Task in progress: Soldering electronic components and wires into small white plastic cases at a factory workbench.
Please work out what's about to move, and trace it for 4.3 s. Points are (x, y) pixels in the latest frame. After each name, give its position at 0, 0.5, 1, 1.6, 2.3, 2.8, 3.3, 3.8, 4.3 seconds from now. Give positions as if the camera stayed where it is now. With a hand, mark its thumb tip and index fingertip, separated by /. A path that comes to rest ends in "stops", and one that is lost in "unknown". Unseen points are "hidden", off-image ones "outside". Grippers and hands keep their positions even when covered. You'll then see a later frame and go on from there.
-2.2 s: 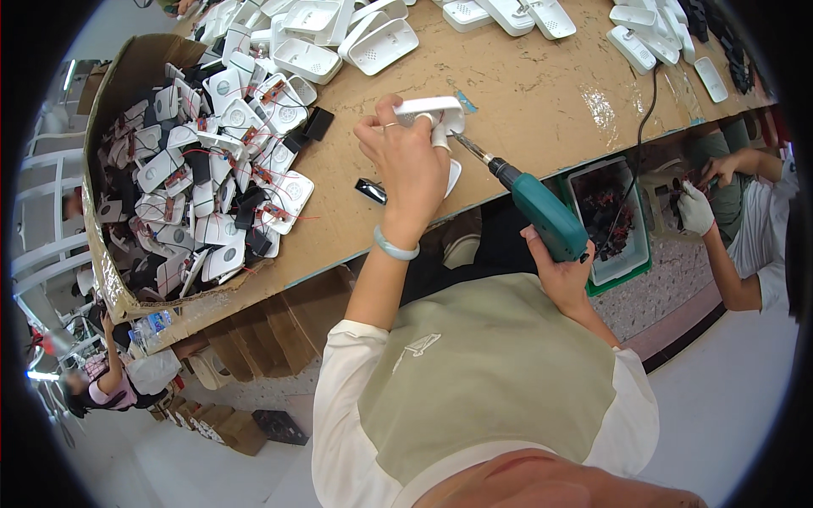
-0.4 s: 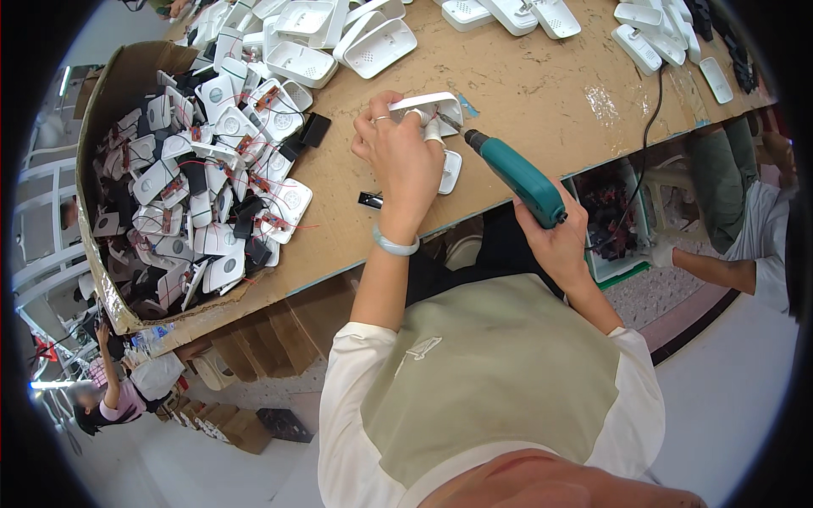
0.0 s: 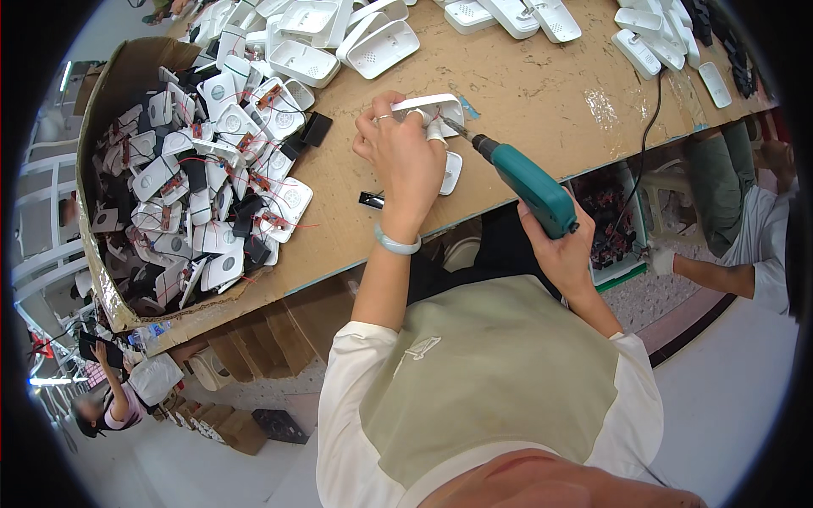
teal soldering gun: (528, 185) (557, 201) (555, 202) (522, 174) (518, 168) (526, 174) (575, 190) (588, 179) (554, 192)
white plastic case: (428, 113) (427, 113) (419, 115) (423, 112) (423, 112) (423, 112) (424, 111) (370, 222) hidden
white cover with wired circuit and battery holder: (448, 173) (448, 173) (448, 173) (448, 173) (448, 173) (448, 173) (448, 173) (404, 272) hidden
left hand: (424, 138)/(420, 127) (426, 138)/(419, 127) (421, 144)/(415, 133) (423, 135)/(420, 124) (421, 135)/(420, 122) (421, 138)/(419, 126) (420, 136)/(417, 123) (370, 243)/(371, 228) (367, 303)/(366, 301)
right hand: (523, 205)/(534, 192) (542, 223)/(548, 209) (540, 223)/(546, 213) (518, 196)/(529, 183) (518, 192)/(528, 178) (521, 197)/(532, 183) (554, 215)/(560, 201) (563, 208)/(567, 193) (533, 217)/(537, 200)

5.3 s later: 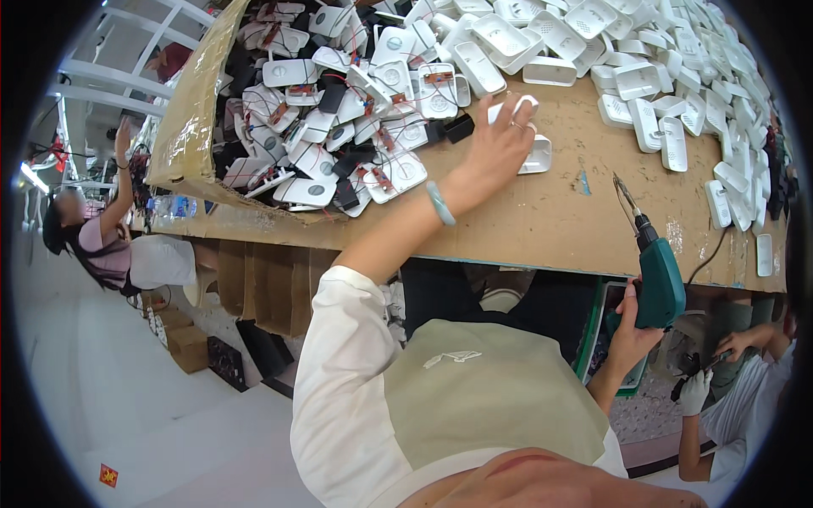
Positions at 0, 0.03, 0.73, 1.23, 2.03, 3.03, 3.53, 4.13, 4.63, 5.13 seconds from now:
teal soldering gun: (658, 273) (656, 273) (649, 270) (641, 277) (593, 306) (577, 288) (576, 286) (593, 300) (607, 307) (608, 311)
white plastic case: (533, 155) (535, 157) (523, 210) (523, 210) (523, 210) (522, 203) (521, 202) (519, 202) (520, 205) (525, 208)
white cover with wired circuit and battery holder: (438, 91) (438, 91) (436, 85) (439, 95) (453, 211) (451, 214) (451, 214) (451, 214) (451, 214) (477, 216)
left hand: (518, 141)/(523, 131) (517, 145)/(522, 134) (428, 90)/(427, 65) (430, 94)/(420, 71) (505, 233)/(508, 223) (515, 227)/(508, 225) (515, 228)/(510, 225) (514, 228)/(510, 225) (505, 234)/(504, 226) (487, 226)/(476, 206)
right hand: (631, 288)/(639, 277) (630, 287)/(637, 276) (621, 282)/(629, 273) (614, 290)/(625, 279) (581, 320)/(591, 312) (572, 304)/(582, 292) (570, 303)/(581, 293) (576, 313)/(588, 306) (583, 317)/(592, 311) (586, 321)/(597, 308)

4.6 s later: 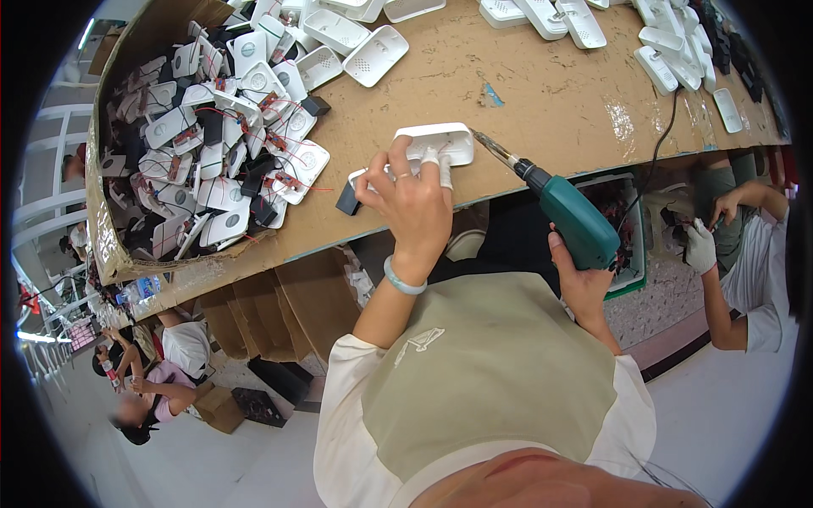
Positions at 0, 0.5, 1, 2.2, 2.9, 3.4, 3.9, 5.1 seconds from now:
teal soldering gun: (573, 216) (576, 221) (550, 219) (530, 208) (592, 218) (591, 196) (601, 204) (580, 180)
white plastic case: (434, 144) (438, 146) (439, 139) (441, 141) (437, 141) (342, 278) hidden hidden
white cover with wired circuit and battery holder: (366, 183) (391, 174) (379, 173) (379, 173) (375, 178) (338, 293) hidden hidden
left hand: (433, 179)/(427, 171) (406, 179)/(385, 164) (443, 157)/(437, 154) (442, 163)/(439, 156) (435, 158)/(434, 144) (343, 280)/(338, 272) (374, 284)/(376, 288) (238, 114)/(235, 108)
right hand: (551, 235)/(559, 226) (555, 238)/(563, 221) (542, 236)/(552, 227) (533, 226)/(540, 217) (568, 233)/(576, 216) (564, 215)/(571, 199) (568, 220)/(577, 204) (558, 201)/(568, 186)

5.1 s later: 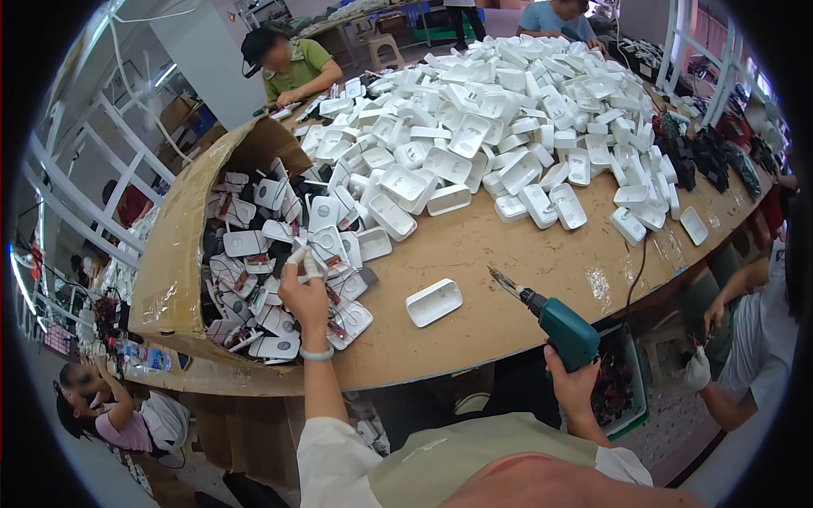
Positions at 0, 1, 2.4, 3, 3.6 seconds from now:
teal soldering gun: (564, 329) (524, 328) (507, 325) (564, 334) (558, 339)
white plastic case: (433, 302) (434, 285) stops
white cover with wired circuit and battery holder: (318, 258) (446, 333) stops
left hand: (306, 256)/(303, 250) (436, 300)/(431, 299) (441, 304)/(436, 292) (430, 303)/(424, 296) (439, 353)/(444, 341)
right hand: (548, 348)/(555, 336) (520, 343)/(528, 333) (510, 343)/(515, 329) (543, 354)/(552, 344) (539, 357)/(547, 348)

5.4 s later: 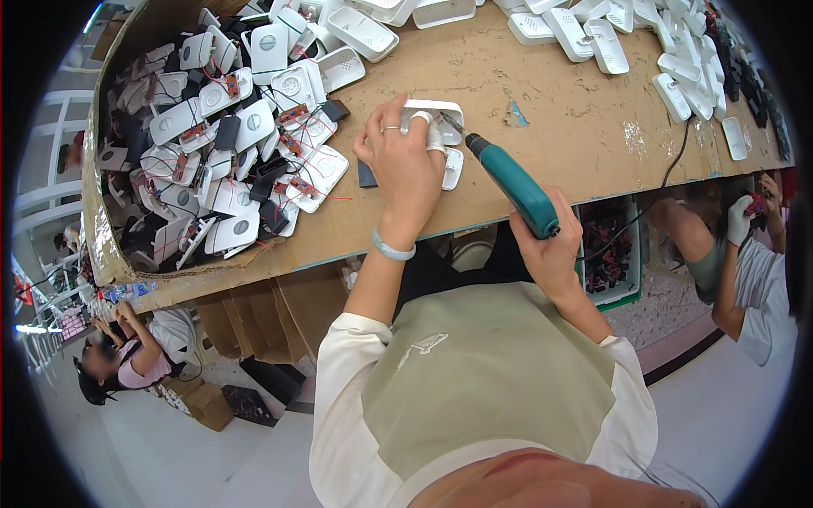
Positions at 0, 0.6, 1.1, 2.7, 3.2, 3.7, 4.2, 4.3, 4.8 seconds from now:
teal soldering gun: (514, 187) (512, 187) (538, 204) (589, 206) (619, 207) (632, 203) (629, 203) (627, 202) (621, 203)
white plastic case: (362, 33) (362, 33) (362, 33) (362, 33) (394, 43) (443, 143) stops
white cover with wired circuit and battery holder: hidden hidden hidden (327, 117) (327, 117) (327, 117) (317, 129) stops
left hand: (429, 138)/(424, 125) (428, 144)/(426, 128) (428, 144)/(427, 127) (381, 294)/(380, 290) (376, 51)/(363, 36) (471, 181)/(511, 155) (364, 148)/(380, 123) (307, 146)/(323, 122) (292, 135)/(308, 113)
right hand: (519, 209)/(525, 191) (515, 210)/(526, 193) (528, 226)/(542, 207) (559, 226)/(572, 215) (590, 223)/(598, 211) (603, 219)/(609, 206) (601, 221)/(607, 207) (598, 219)/(605, 205) (588, 219)/(599, 210)

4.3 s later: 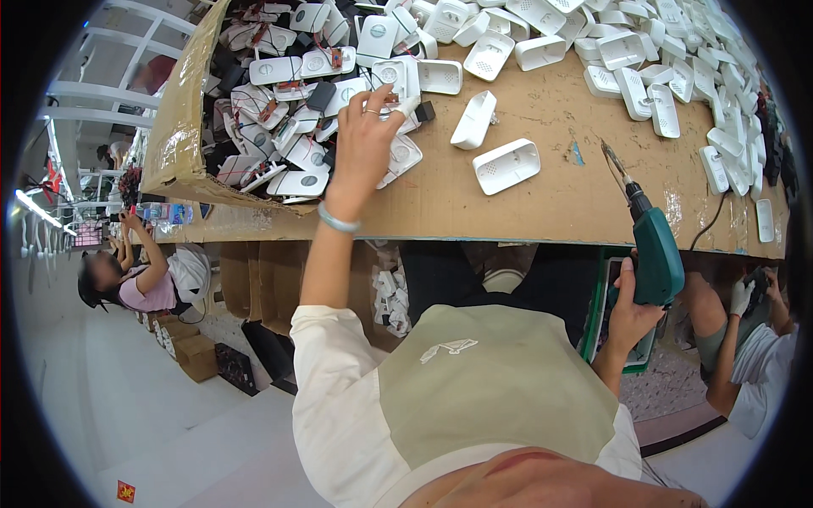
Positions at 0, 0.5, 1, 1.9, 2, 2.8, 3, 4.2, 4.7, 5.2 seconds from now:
teal soldering gun: (656, 250) (650, 248) (636, 252) (595, 240) (595, 239) (593, 226) (589, 225) (580, 223) (615, 239) (621, 251)
white cover with wired circuit and battery holder: (399, 121) (395, 119) (396, 124) (475, 193) (476, 192) hidden hidden hidden hidden hidden
left hand: (389, 131)/(409, 114) (376, 118)/(395, 104) (356, 125)/(353, 112) (496, 209)/(500, 199) (502, 206)/(503, 196) (516, 171)/(514, 161) (514, 171)/(514, 158) (511, 165)/(511, 159) (507, 165)/(509, 155) (507, 171)/(509, 163)
right hand: (627, 261)/(635, 250) (619, 257)/(629, 252) (608, 264)/(619, 256) (584, 256)/(594, 244) (584, 253)/(594, 243) (586, 242)/(597, 230) (584, 242)/(595, 230) (581, 245)/(592, 230) (599, 255)/(611, 244) (604, 266)/(615, 255)

